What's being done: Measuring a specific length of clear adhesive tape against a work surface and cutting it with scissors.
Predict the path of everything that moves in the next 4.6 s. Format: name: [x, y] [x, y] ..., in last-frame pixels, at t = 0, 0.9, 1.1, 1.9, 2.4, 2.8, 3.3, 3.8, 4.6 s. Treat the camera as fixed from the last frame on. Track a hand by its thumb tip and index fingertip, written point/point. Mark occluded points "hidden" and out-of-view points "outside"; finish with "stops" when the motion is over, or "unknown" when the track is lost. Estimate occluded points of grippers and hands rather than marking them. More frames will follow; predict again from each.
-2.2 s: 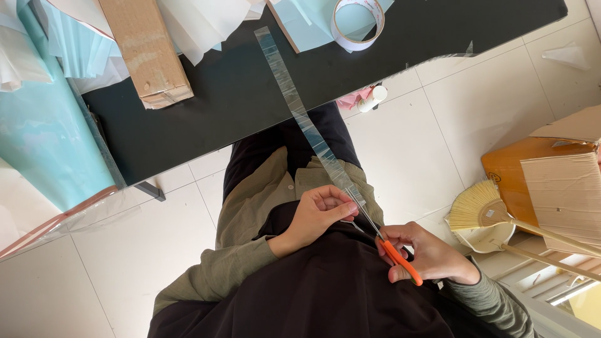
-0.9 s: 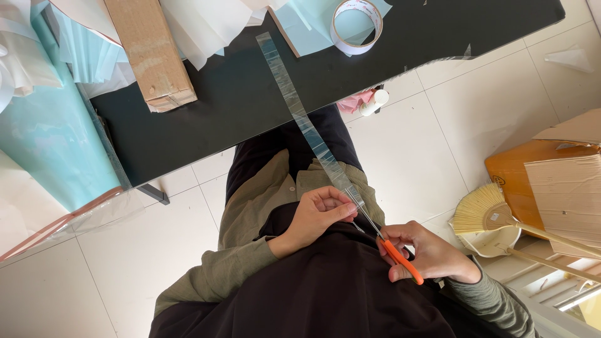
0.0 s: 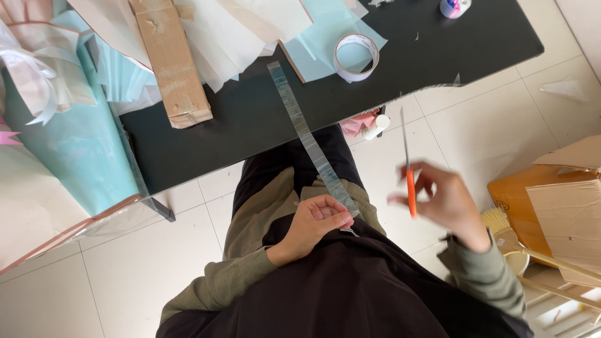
strip of clear tape: [308, 141] [304, 139] [299, 134] [294, 130] [295, 127] [295, 125] [300, 139] stops
orange-handled scissors: [409, 171] [405, 31] stops
roll of clear tape: [356, 57] [356, 57] [356, 57] [365, 2] outside outside outside stops
light blue wrapping paper sheets: [324, 39] [324, 39] [324, 39] [313, 2] [325, 6] outside outside stops
left hand: [352, 215]/[346, 212] [338, 207]/[329, 207] [334, 199]/[327, 199] [325, 201]/[316, 200] [322, 199]/[313, 198] [324, 200]/[316, 197] [321, 208]/[314, 205] [324, 207]/[317, 204] [327, 208]/[321, 204]
right hand: [389, 203]/[397, 179] [330, 118]/[349, 137] [314, 122]/[312, 140] [306, 59]/[304, 30] [316, 35]/[315, 3] [304, 13]/outside [277, 70]/[275, 61] [279, 64]/[276, 65] [276, 66]/[270, 67]

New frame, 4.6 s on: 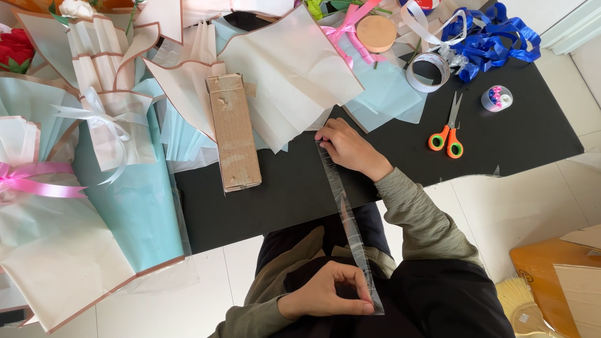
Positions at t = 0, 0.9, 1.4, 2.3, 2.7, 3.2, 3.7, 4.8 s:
strip of clear tape: [348, 222] [368, 213] [360, 191] [351, 146] [369, 177] [373, 167] [359, 176] [358, 174]
light blue wrapping paper sheets: [387, 94] [387, 94] [387, 94] [397, 54] [399, 46] [391, 52] [389, 55] [394, 52]
left hand: [374, 309]/[368, 303] [340, 304]/[334, 301] [327, 257]/[324, 261] [345, 200]/[344, 210] [368, 248]/[359, 254] [369, 231]/[363, 239] [356, 235]/[349, 245] [360, 235]/[354, 245]
right hand: [324, 142]/[319, 142] [412, 121]/[410, 123] [404, 120]/[402, 121] [369, 65]/[369, 65] [387, 76]/[381, 74] [386, 74]/[385, 77] [376, 96]/[372, 99] [364, 93]/[360, 94]

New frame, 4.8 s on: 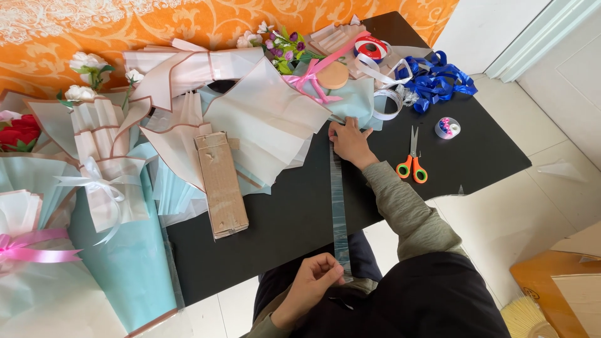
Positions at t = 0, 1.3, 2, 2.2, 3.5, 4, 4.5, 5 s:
orange-handled scissors: [412, 157] [412, 157] [412, 157] [412, 157] [407, 162] [405, 167] [402, 170] [383, 250]
light blue wrapping paper sheets: [354, 101] [356, 117] stops
left hand: [344, 266]/[340, 277] [343, 271]/[344, 281] [347, 281]/[343, 281] [342, 280]/[339, 278] [341, 275]/[342, 274] [348, 273]/[349, 269] [349, 279]/[348, 274] [340, 272]/[341, 273]
right hand: [335, 137]/[332, 137] [355, 153]/[338, 148] [354, 161]/[337, 156] [356, 164]/[337, 157] [407, 177]/[413, 170] [414, 186]/[412, 167] [408, 184]/[412, 169] [390, 271]/[380, 242]

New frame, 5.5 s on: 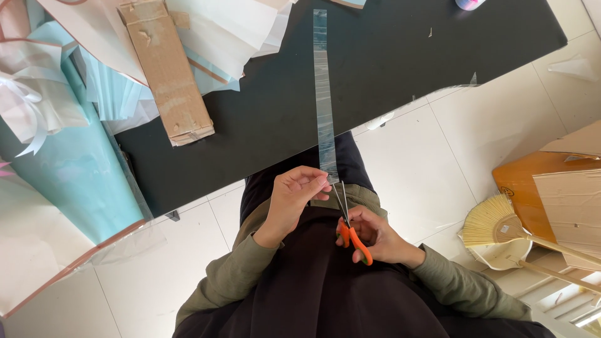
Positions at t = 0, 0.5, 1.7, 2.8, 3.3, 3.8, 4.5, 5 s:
orange-handled scissors: [347, 225] [344, 233] [336, 223] stops
left hand: [325, 179]/[326, 176] [329, 183]/[326, 176] [330, 189]/[328, 180] [332, 188]/[329, 182] [329, 189]/[327, 182] [330, 190]/[327, 184] [329, 189]/[328, 184] [327, 181]/[327, 185]
right hand: [352, 263]/[342, 223] [344, 271]/[339, 230] [332, 259]/[333, 222] [331, 261]/[334, 224] stops

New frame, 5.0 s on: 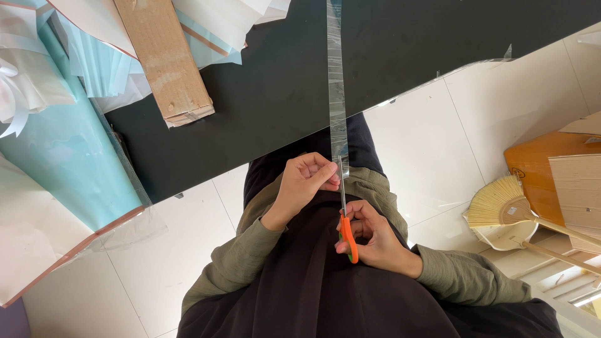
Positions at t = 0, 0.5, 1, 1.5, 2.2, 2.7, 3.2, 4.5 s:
orange-handled scissors: [345, 214] [345, 216] [348, 225] [352, 223] [348, 202] [349, 203] [346, 208] [349, 220]
right hand: [335, 250]/[342, 214] [337, 251]/[342, 214] [346, 261]/[342, 225] [349, 259]/[348, 223] [345, 237]/[343, 202] [347, 238]/[344, 202] [343, 242]/[342, 207] [346, 256]/[343, 217]

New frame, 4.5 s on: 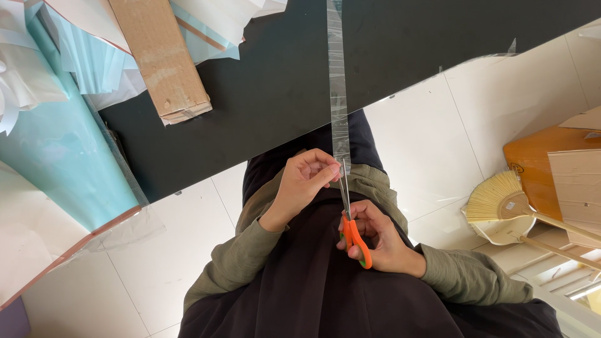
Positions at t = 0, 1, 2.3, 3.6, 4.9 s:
orange-handled scissors: [349, 219] [344, 198] [343, 217] [338, 198] [340, 194]
right hand: [346, 255]/[343, 216] [342, 232]/[339, 197] [345, 256]/[338, 216] [337, 232]/[335, 198] [334, 227]/[336, 193]

